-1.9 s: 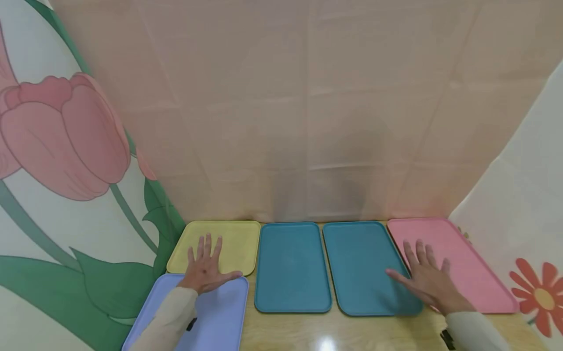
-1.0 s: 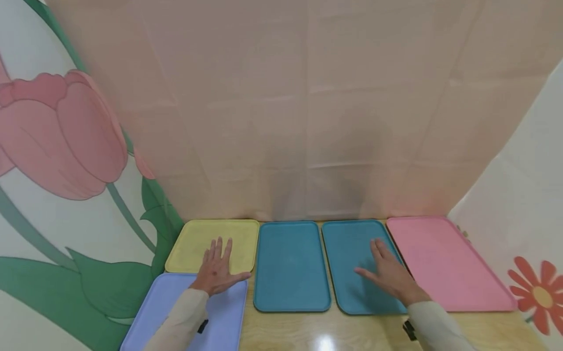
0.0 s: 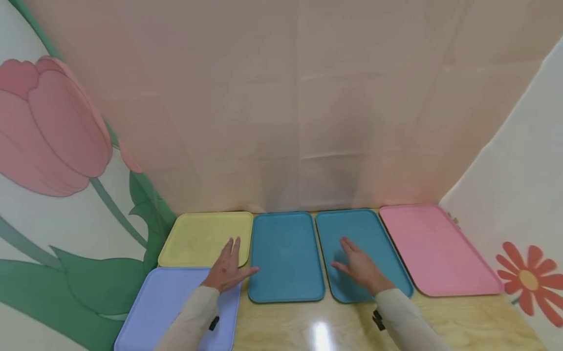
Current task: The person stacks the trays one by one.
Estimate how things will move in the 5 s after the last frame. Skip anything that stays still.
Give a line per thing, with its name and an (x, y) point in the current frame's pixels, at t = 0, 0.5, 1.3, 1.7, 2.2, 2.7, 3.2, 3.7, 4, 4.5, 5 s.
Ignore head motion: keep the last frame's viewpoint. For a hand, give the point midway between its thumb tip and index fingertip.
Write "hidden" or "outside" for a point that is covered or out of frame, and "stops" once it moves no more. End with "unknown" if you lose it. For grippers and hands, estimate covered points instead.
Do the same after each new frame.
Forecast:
teal tray: (285, 256) (285, 256) (285, 256) (285, 255) (284, 257) (284, 256) (290, 257) (298, 254) (307, 254) (320, 254) (334, 255)
left hand: (258, 252) (261, 253) (264, 256) (263, 261) (259, 263) (259, 262) (262, 262) (270, 260) (278, 260) (293, 260) (308, 262)
right hand: (347, 252) (337, 253) (328, 260) (328, 259) (328, 259) (331, 258) (336, 258) (346, 257) (354, 256) (368, 257) (384, 260)

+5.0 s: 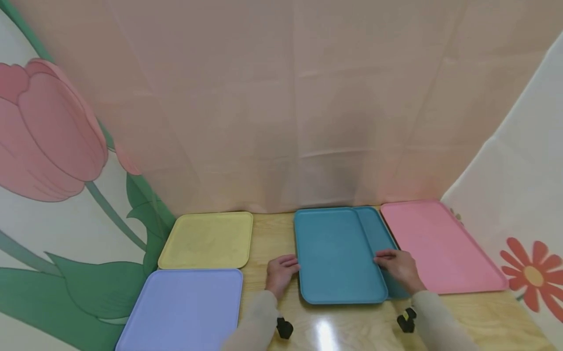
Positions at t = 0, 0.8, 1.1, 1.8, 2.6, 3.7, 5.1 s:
teal tray: (336, 254) (355, 254) (359, 254) (362, 253) (363, 253) (354, 255) (330, 258)
left hand: (309, 262) (328, 262) (333, 262) (338, 261) (339, 262) (329, 262) (304, 264)
right hand: (387, 259) (406, 259) (410, 257) (413, 254) (414, 255) (405, 259) (378, 263)

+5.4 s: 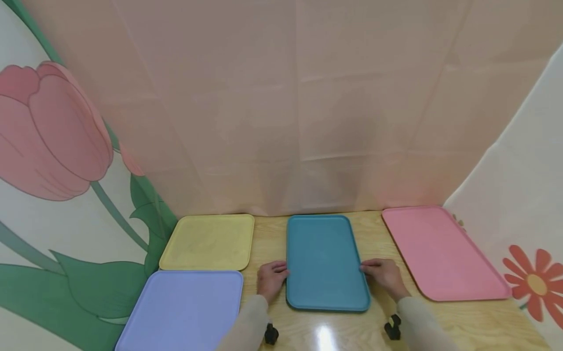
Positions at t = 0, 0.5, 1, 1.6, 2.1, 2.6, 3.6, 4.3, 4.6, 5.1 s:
teal tray: (325, 262) (317, 262) (310, 263) stops
pink tray: (442, 253) (442, 253) (442, 253) (442, 253) (442, 253) (442, 253) (441, 253) (438, 254) (434, 255) (430, 256)
left hand: (299, 268) (291, 269) (285, 270) stops
right hand: (372, 267) (364, 267) (359, 268) (380, 259) (405, 256) (423, 257) (422, 265) (414, 265) (410, 265) (407, 266)

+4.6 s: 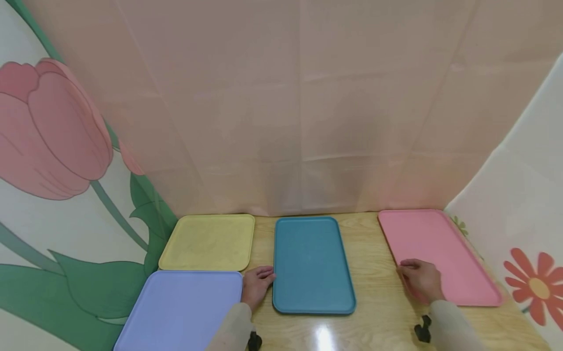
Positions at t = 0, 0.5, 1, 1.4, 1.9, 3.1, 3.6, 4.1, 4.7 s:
pink tray: (435, 257) (432, 258) (426, 259) (422, 261) (417, 262) (407, 265) stops
left hand: (285, 272) (285, 272) (285, 272) (285, 271) (285, 272) (285, 272) (285, 271) (292, 268) (340, 260)
right hand: (411, 267) (408, 268) (402, 270) (398, 271) (393, 273) (381, 274) (377, 275) (378, 274) (422, 260)

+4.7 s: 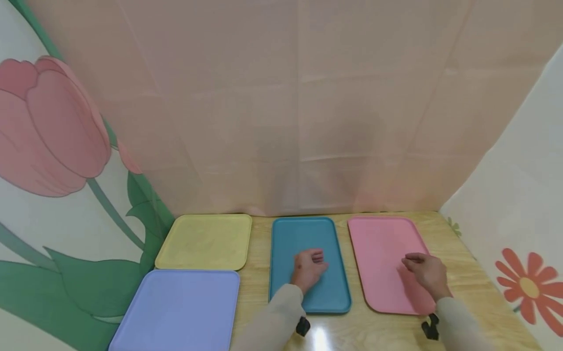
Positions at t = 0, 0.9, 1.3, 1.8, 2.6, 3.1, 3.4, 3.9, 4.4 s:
left hand: (336, 259) (371, 267) (374, 270) (377, 273) (372, 274) (373, 273) (371, 272) (367, 270) (362, 267)
right hand: (416, 260) (447, 258) (446, 259) (449, 260) (451, 269) (451, 271) (449, 271) (446, 269) (442, 266)

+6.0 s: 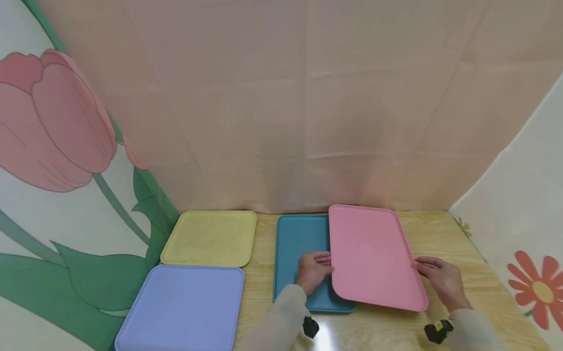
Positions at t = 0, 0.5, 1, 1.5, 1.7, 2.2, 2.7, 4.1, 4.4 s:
pink tray: (373, 256) (363, 257) (355, 257) (347, 257) (344, 257) (337, 258) (332, 258) (316, 259) (314, 260)
left hand: (344, 262) (334, 264) (326, 265) (319, 267) (316, 268) (309, 268) (303, 271) (288, 272) (286, 273)
right hand: (427, 262) (417, 262) (408, 262) (401, 262) (397, 261) (389, 261) (382, 262) (366, 261) (364, 263)

